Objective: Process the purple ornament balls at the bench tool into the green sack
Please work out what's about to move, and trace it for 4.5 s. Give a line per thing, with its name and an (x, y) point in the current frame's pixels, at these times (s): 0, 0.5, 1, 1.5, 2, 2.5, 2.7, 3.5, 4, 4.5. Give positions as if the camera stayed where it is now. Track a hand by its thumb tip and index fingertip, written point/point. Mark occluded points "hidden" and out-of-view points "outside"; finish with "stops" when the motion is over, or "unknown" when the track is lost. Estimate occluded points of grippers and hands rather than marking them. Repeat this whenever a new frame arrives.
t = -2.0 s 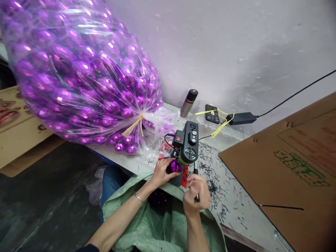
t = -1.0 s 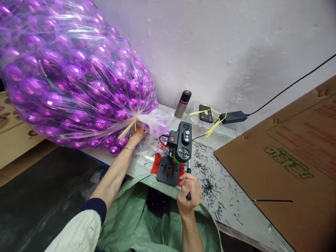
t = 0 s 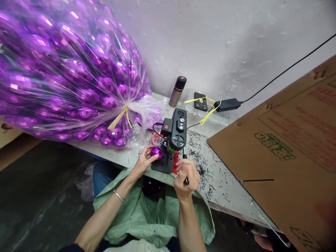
purple faceted ornament ball: (156, 153) (164, 153) (166, 156) (166, 156) (166, 156) (167, 155) (165, 160) hidden hidden hidden
purple faceted ornament ball: hidden (146, 135) (146, 135) (146, 135) (146, 135) (146, 135) (146, 135) (147, 135) (153, 142) (162, 154)
drill press lever with black grip: (185, 172) (186, 171) (186, 172) (181, 174) (180, 174) (182, 175) (190, 167) (184, 171) stops
left hand: (159, 154)/(155, 147) (166, 160)/(162, 148) (167, 161)/(165, 148) (167, 161)/(166, 148) (168, 161)/(165, 148) (169, 161)/(166, 148) (165, 168)/(163, 154) (152, 142)/(154, 135) (152, 143)/(151, 135) (163, 157)/(160, 147)
right hand: (183, 165)/(176, 173) (183, 165)/(176, 173) (183, 167)/(176, 173) (179, 172)/(172, 174) (179, 174)/(172, 175) (182, 169)/(174, 174) (188, 160)/(180, 169) (183, 166)/(174, 173) stops

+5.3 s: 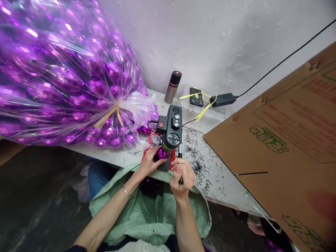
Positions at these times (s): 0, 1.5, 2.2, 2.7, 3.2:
purple faceted ornament ball: (163, 153) (157, 167) (149, 204) hidden hidden
purple faceted ornament ball: (146, 130) (146, 130) (146, 140) (153, 152) (153, 160)
left hand: (164, 158)/(162, 147) (156, 159)/(154, 148) (151, 143)/(145, 132) (156, 152)/(153, 145) (155, 164)/(151, 154)
right hand: (178, 166)/(171, 173) (182, 159)/(174, 171) (179, 164)/(171, 172) (182, 159)/(175, 169) (175, 162)/(178, 159)

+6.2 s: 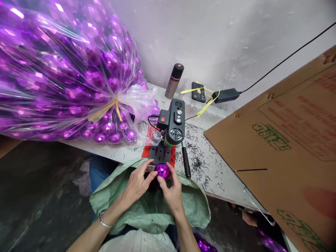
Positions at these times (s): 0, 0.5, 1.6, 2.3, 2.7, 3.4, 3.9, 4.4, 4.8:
purple faceted ornament ball: (162, 171) (156, 157) (160, 144) (158, 143) (158, 142) (162, 149) stops
drill press lever with black grip: (186, 163) (186, 163) (186, 163) (186, 163) (186, 163) (186, 163) (186, 163) (178, 169) (177, 168)
left hand: (158, 172)/(156, 163) (157, 160)/(155, 151) (162, 149)/(158, 139) (160, 148)/(159, 137) (160, 147)/(160, 136) (162, 156)/(159, 143) stops
right hand: (159, 177)/(166, 164) (166, 170)/(162, 162) (165, 184)/(161, 177) (164, 187)/(161, 179) (165, 188)/(162, 180) (176, 165)/(175, 154) (193, 178)/(195, 160) (170, 170)/(169, 175) (171, 170)/(170, 175)

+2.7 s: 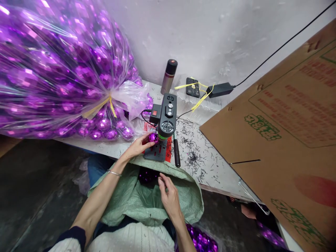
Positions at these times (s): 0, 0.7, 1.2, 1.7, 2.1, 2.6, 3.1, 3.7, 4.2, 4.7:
purple faceted ornament ball: (153, 138) (158, 144) (158, 144) (159, 145) (159, 145) (159, 145) (158, 145) hidden hidden hidden
drill press lever with black grip: (177, 153) (177, 153) (177, 153) (170, 160) (169, 160) (168, 160) (179, 152) (175, 156) stops
left hand: (155, 142)/(155, 132) (158, 151)/(155, 139) (160, 151)/(156, 139) (161, 152)/(157, 139) (160, 152)/(156, 139) (160, 151)/(156, 139) (160, 151)/(155, 139) (138, 138)/(143, 133) (138, 118)/(139, 117) (128, 133)/(135, 126)
right hand: (160, 181)/(158, 174) (171, 159)/(170, 149) (185, 168)/(187, 152) (162, 162)/(163, 168) (164, 162)/(163, 168) (163, 161)/(163, 168) (171, 145)/(169, 158) (171, 147)/(169, 149) (172, 148)/(165, 150) (172, 147)/(164, 150)

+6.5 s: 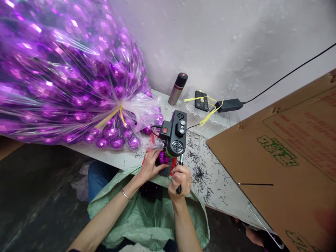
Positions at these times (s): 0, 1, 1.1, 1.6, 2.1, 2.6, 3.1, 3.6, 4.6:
purple faceted ornament ball: (164, 157) (165, 156) (164, 157) (157, 186) hidden hidden hidden hidden hidden
purple faceted ornament ball: hidden hidden hidden hidden (154, 127) (141, 155) (160, 156) (164, 156) (164, 156)
drill press lever with black grip: (180, 180) (177, 178) (181, 180) (183, 179) (183, 179) (187, 179) (190, 177) (186, 180) (179, 179)
left hand: (166, 164)/(163, 150) (168, 163)/(164, 149) (168, 163)/(164, 149) (146, 143)/(150, 137) (155, 130)/(156, 125) (141, 156)/(141, 148) (164, 163)/(160, 150) (166, 162)/(164, 149) (166, 161)/(164, 150)
right hand: (178, 176)/(171, 179) (176, 176)/(169, 178) (180, 173)/(173, 178) (181, 171)/(174, 179) (181, 173)/(173, 179) (185, 168)/(176, 177) (187, 166)/(179, 174) (183, 171)/(175, 177) (178, 176)/(170, 178)

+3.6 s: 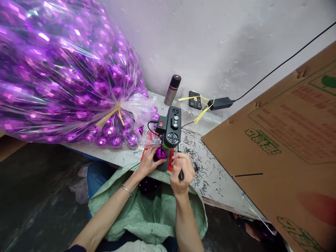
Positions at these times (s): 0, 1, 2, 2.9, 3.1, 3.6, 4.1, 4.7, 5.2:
purple faceted ornament ball: (162, 153) (161, 153) (158, 167) hidden hidden hidden hidden hidden hidden
purple faceted ornament ball: hidden hidden hidden (138, 135) (144, 152) (160, 152) stops
drill press lever with black grip: (180, 168) (175, 170) (182, 166) (179, 168) (184, 162) (184, 165) (179, 169) (175, 170) (175, 170)
left hand: (163, 158)/(161, 146) (163, 158)/(161, 147) (160, 178)/(157, 159) (144, 139)/(140, 129) (144, 151)/(144, 144) (162, 158)/(158, 147) stops
right hand: (177, 160)/(170, 166) (173, 167)/(167, 170) (180, 156)/(173, 166) (178, 159)/(171, 168) (182, 153)/(174, 163) (181, 155)/(174, 163) (177, 162)/(169, 168) (174, 166)/(166, 169) (174, 167)/(167, 170)

